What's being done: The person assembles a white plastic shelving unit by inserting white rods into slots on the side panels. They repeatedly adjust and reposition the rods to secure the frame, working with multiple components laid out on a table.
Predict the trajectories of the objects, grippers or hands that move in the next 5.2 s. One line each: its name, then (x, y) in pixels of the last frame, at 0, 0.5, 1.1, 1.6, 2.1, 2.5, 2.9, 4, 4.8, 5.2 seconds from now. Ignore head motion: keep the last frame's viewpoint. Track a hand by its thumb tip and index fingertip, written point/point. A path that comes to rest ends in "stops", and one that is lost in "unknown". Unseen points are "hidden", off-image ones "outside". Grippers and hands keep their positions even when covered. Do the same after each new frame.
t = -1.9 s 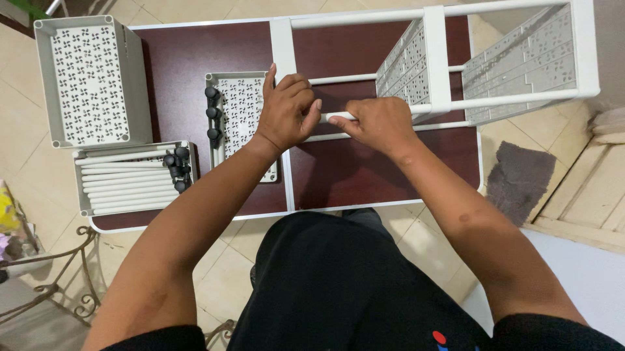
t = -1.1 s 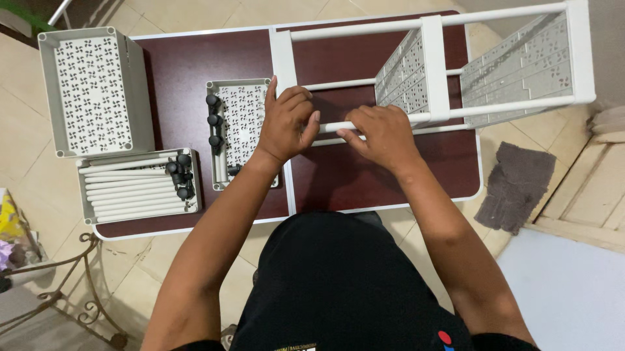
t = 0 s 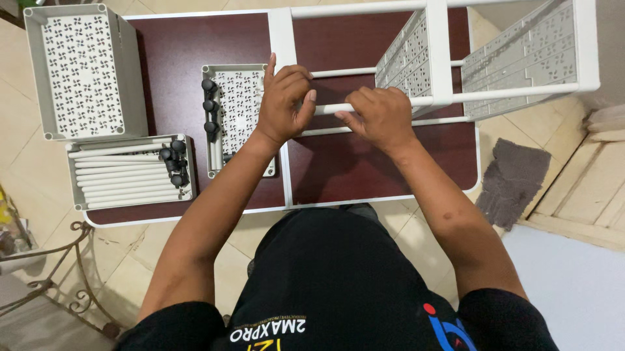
white plastic three-tier shelving unit: (417, 60) (418, 62) (418, 58) (420, 56) (421, 54) (424, 54) (424, 50) (428, 64) (414, 72) (408, 69)
left hand: (313, 94)/(307, 98) (314, 92)/(308, 97) (312, 88)/(307, 92) (306, 92)/(306, 88) (317, 130)/(283, 85) (310, 126)/(286, 96) (308, 128)/(294, 106) (304, 127)/(293, 118) (299, 113)/(286, 109) (294, 95)/(272, 80)
right hand: (334, 113)/(355, 108) (335, 113)/(361, 112) (334, 117)/(357, 108) (334, 116)/(358, 108) (333, 115)/(361, 112) (338, 113)/(360, 107) (352, 112)/(360, 104) (345, 47)/(348, 29) (340, 56)/outside (341, 38)/outside

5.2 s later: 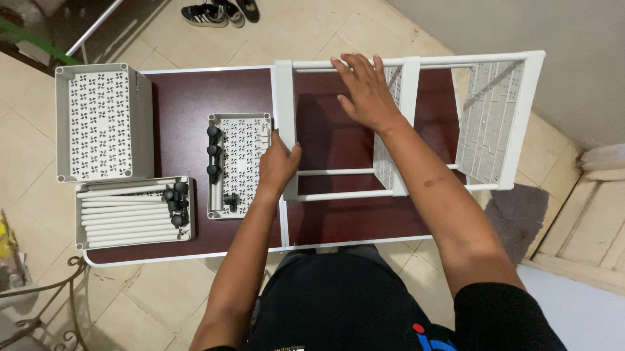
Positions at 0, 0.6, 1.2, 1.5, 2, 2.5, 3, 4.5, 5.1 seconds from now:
white plastic three-tier shelving unit: (400, 125) (396, 144) (400, 152) (399, 153) (398, 159) (399, 155) (398, 154) (403, 153) (405, 152)
left hand: (297, 145)/(278, 132) (300, 142)/(283, 142) (301, 154)/(292, 143) (308, 172)/(292, 150) (307, 183)/(293, 158) (307, 182)/(293, 160) (310, 179)/(295, 159) (317, 184)/(300, 174) (317, 179)/(293, 161)
right hand: (341, 98)/(334, 60) (344, 106)/(339, 74) (317, 219)/(317, 199) (306, 219)/(306, 202) (302, 219)/(305, 212) (304, 219)/(307, 212) (333, 217)/(345, 212) (324, 223)/(337, 219) (324, 219)/(338, 221)

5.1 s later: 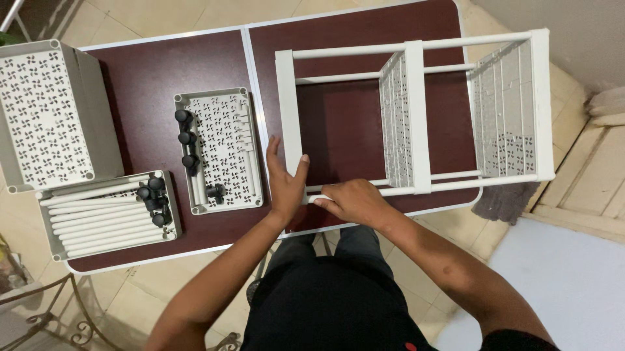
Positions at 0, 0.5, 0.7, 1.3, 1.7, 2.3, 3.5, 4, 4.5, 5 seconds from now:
left hand: (305, 157)/(275, 137) (311, 203)/(308, 187) (313, 201)/(305, 192) (310, 194)/(307, 192) (316, 206)/(307, 190) (313, 201)/(307, 194) (309, 197)/(308, 188) stops
right hand: (316, 202)/(332, 201) (347, 201)/(353, 193) (345, 200)/(353, 194) (336, 201)/(353, 203) (350, 202)/(352, 192) (348, 201)/(367, 196) (362, 198)/(384, 195) (355, 198)/(362, 192) (328, 200)/(345, 191) (325, 201)/(344, 196)

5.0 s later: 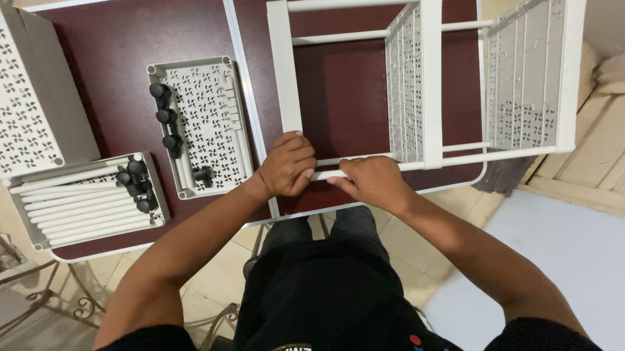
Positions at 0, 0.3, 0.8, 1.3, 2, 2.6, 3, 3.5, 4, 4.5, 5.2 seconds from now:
right hand: (329, 181)/(350, 176) (337, 179)/(338, 166) (330, 179)/(349, 170) (324, 179)/(347, 175) (352, 173)/(367, 168) (346, 174)/(367, 171) (340, 187)/(343, 161) (417, 176)/(446, 152) (440, 161)/(444, 163) (433, 171)/(438, 161) (445, 169)/(469, 168)

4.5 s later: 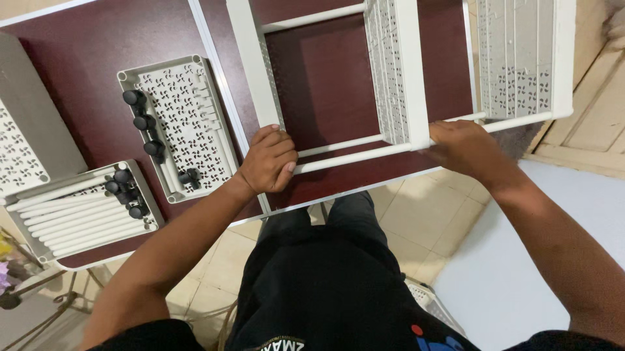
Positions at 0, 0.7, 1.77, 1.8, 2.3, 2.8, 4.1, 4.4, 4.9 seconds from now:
left hand: (294, 165)/(295, 159) (292, 162)/(293, 157) (292, 162)/(291, 157) (292, 161)/(292, 156) (294, 159)/(292, 154) (293, 159)/(291, 153) (289, 152)/(289, 148) stops
right hand: (421, 154)/(425, 143) (434, 152)/(459, 148) (428, 147)/(460, 140) (428, 147)/(461, 140) (435, 125)/(455, 133) (440, 124)/(443, 131) (319, 160)/(333, 150) stops

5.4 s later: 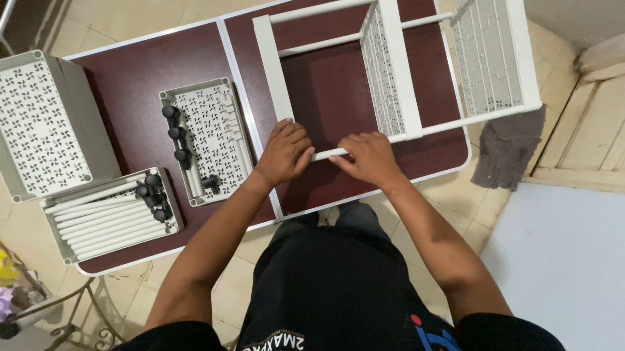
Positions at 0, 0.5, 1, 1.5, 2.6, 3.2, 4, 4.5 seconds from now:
white plastic three-tier shelving unit: (391, 70) (386, 67) (358, 72) (347, 69) (340, 65) (326, 62) (335, 62) (335, 84)
left hand: (312, 150)/(310, 147) (317, 162)/(312, 154) (289, 165)/(283, 159) (287, 163)/(283, 160) (304, 174)/(296, 171) (308, 165)/(300, 163) (311, 174)/(309, 163) (226, 198)/(221, 189)
right hand: (329, 159)/(345, 152) (354, 159)/(355, 133) (398, 157)/(421, 119) (398, 148)/(416, 104) (400, 120)/(414, 88) (357, 135)/(354, 102) (374, 139)/(367, 103) (288, 186)/(287, 152)

